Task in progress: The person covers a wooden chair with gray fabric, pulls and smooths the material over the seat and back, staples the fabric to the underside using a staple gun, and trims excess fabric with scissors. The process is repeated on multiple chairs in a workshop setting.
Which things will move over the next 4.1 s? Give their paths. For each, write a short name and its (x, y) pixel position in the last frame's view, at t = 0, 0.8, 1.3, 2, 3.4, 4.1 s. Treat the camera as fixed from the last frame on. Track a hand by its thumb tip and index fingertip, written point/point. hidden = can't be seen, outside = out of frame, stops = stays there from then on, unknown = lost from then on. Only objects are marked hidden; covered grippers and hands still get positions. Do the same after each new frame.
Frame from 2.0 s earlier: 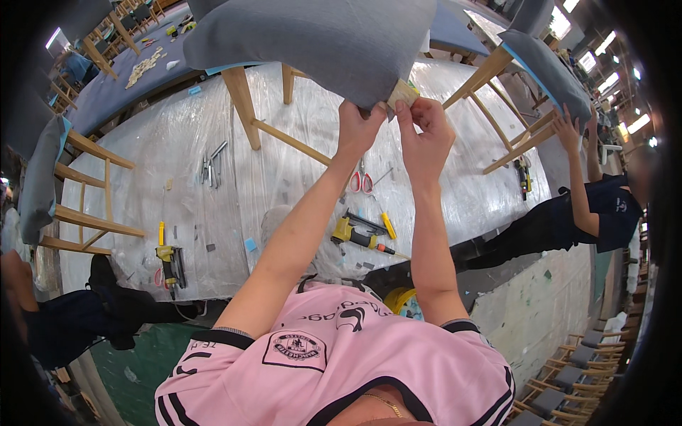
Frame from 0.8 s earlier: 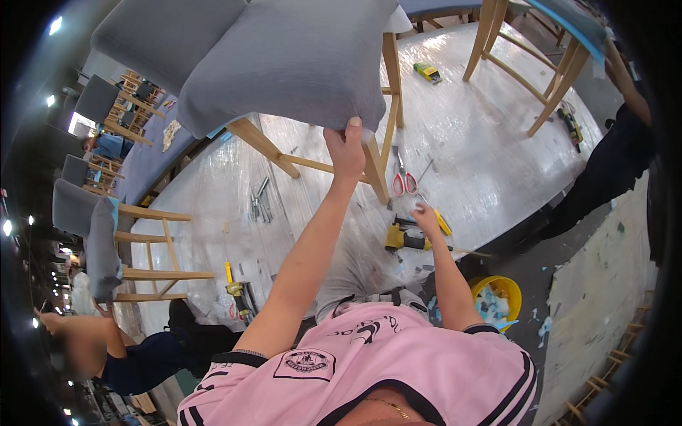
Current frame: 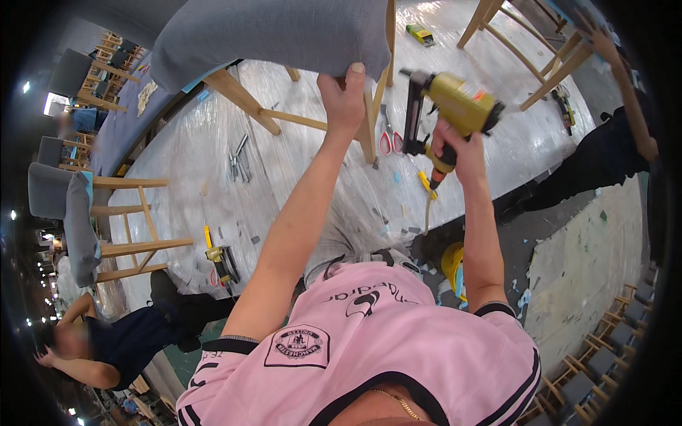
wooden chair with gray fabric cover: (282, 37) (282, 37) (282, 37) (282, 37) (243, 31) (252, 63)
yellow pneumatic staple gun: (450, 112) (442, 71) (342, 116) (400, 147) hidden hidden
left hand: (358, 63)/(351, 61) (353, 63)/(350, 59) (355, 76)/(349, 66) (361, 73)/(351, 56) (175, 59)/(174, 44) (264, 127)/(246, 112)
right hand: (435, 124)/(434, 126) (432, 86)/(418, 72) (324, 147)/(347, 97) (386, 166)/(397, 136) (326, 103)/(322, 102) (301, 110)/(283, 100)

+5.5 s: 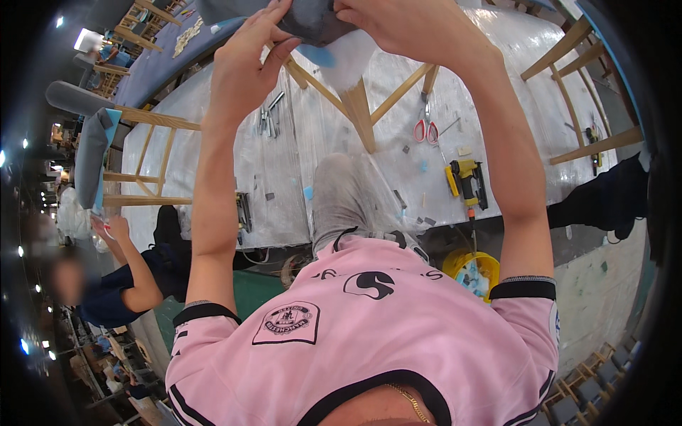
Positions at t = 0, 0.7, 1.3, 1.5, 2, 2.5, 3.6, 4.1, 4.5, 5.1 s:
red and white scissors: (425, 124) (425, 124) (426, 121) (415, 127) (396, 129) (360, 98) (415, 80) (418, 57) (440, 34) (398, 28)
piece of white batting: (346, 62) (346, 62) (346, 62) (346, 62) (317, 70) (314, 75) (312, 77) (325, 73) (334, 78) (332, 82)
left hand: (293, 43)/(282, 39) (305, 55)/(239, 3) (300, 66)/(224, 18) (306, 65)/(237, 11) (327, 88)/(272, 79) (324, 94)/(320, 96) (286, 57)/(302, 56) (294, 48)/(306, 49) (322, 54)/(310, 54) (319, 59)/(310, 58)
right hand: (344, 14)/(344, 1) (432, 185)/(435, 179) (417, 135)/(426, 133) (406, 135)/(417, 130) (377, 144)/(380, 112) (339, 122)/(341, 76) (394, 95)/(379, 87) (395, 75)/(388, 57) (439, 61)/(420, 39) (405, 54)/(386, 27)

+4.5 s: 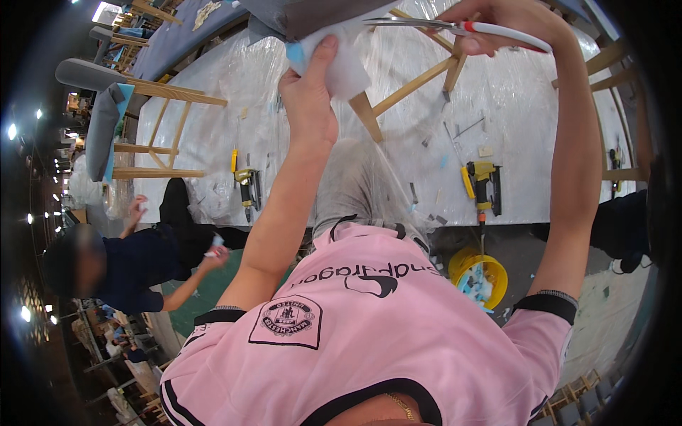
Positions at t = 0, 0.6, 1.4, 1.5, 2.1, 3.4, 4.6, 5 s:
red and white scissors: (464, 28) (418, 18) (424, 10) (424, 12) (400, 13) (386, 18) (492, 279) (490, 262)
piece of white batting: (343, 66) (342, 71) (340, 67) (341, 70) (345, 72) (333, 82) (490, 266) (485, 272)
left hand: (331, 41)/(321, 39) (328, 45)/(321, 43) (330, 43)/(335, 44) (331, 45)/(336, 46) (338, 47)/(343, 48) (314, 53)/(326, 56) (427, 179)/(427, 167) (352, 83)/(354, 73)
right hand: (461, 57)/(443, 30) (422, 46)/(405, 15) (426, 47)/(407, 10) (425, 52)/(404, 12) (405, 43)/(387, 14) (398, 50)/(386, 18) (494, 273)/(496, 279) (489, 253)/(491, 251)

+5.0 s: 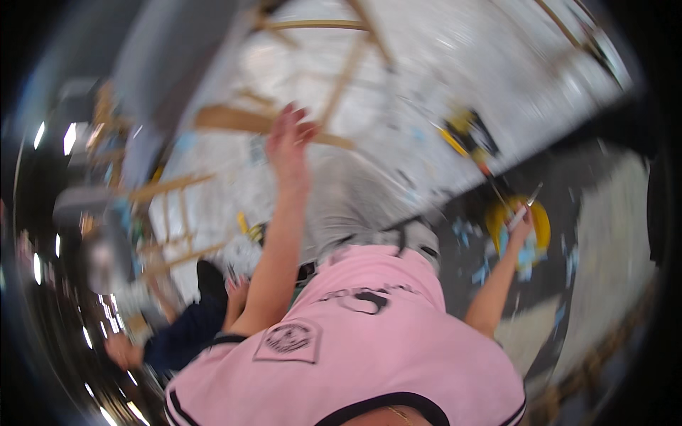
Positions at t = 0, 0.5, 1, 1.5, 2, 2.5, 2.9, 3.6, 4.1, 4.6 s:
red and white scissors: (522, 213) (345, 54) (306, 41) (279, 54) (326, 66) (360, 79) (381, 87) (348, 139) (258, 157) (257, 146)
left hand: (290, 117)/(292, 105) (232, 99)/(239, 94) (235, 98)/(243, 104) (230, 106)/(239, 112) (234, 99)/(243, 106) (236, 97)/(243, 103) (275, 145)/(278, 149) (215, 14)/outside (246, 48)/(221, 3) (244, 49)/(223, 4)
right hand: (518, 204)/(520, 201) (344, 82)/(324, 45) (311, 70)/(308, 47) (284, 74)/(297, 54) (288, 60)/(274, 33) (277, 63)/(264, 41) (373, 109)/(361, 84) (334, 136)/(323, 133) (245, 154)/(236, 147) (239, 141)/(236, 140)

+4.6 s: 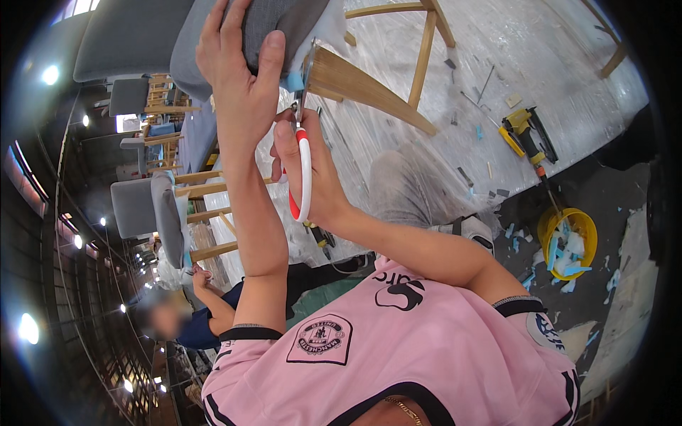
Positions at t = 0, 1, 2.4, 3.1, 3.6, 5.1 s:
red and white scissors: (300, 133) (529, 155) (342, 92) (430, 92) (329, 135) (354, 86)
blue foam scrap: hidden (316, 72) (324, 39) (328, 35) (326, 32) (326, 39)
left hand: (282, 36)/outside (275, 90)/(282, 72) (331, 48)/(355, 37) (320, 65)/(335, 50) (292, 51)/(321, 39) (309, 54)/(330, 44)
right hand: (282, 127)/(280, 127) (513, 159)/(524, 139) (391, 69)/(404, 24) (462, 96)/(445, 54) (346, 116)/(353, 85) (392, 76)/(420, 29)

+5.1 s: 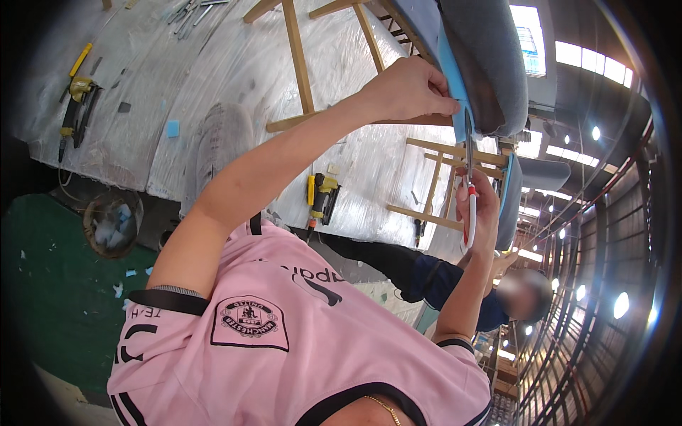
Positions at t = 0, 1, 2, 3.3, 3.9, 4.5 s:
wooden chair with gray fabric cover: (474, 64) (474, 64) (474, 64) (474, 64) (453, 13) (452, 38)
red and white scissors: (470, 186) (380, 219) (260, 173) (383, 195) stops
blue foam scrap: (459, 119) (372, 211) hidden hidden hidden hidden
left hand: (456, 111)/(442, 104) (392, 185)/(390, 182) (438, 127)/(465, 120) (462, 139)/(484, 130) (498, 43)/(514, 39) outside
right hand: (456, 185)/(458, 172) (366, 221)/(373, 213) (261, 173)/(274, 167) (450, 123)/(440, 115) (453, 88)/(446, 77) (452, 119)/(454, 107)

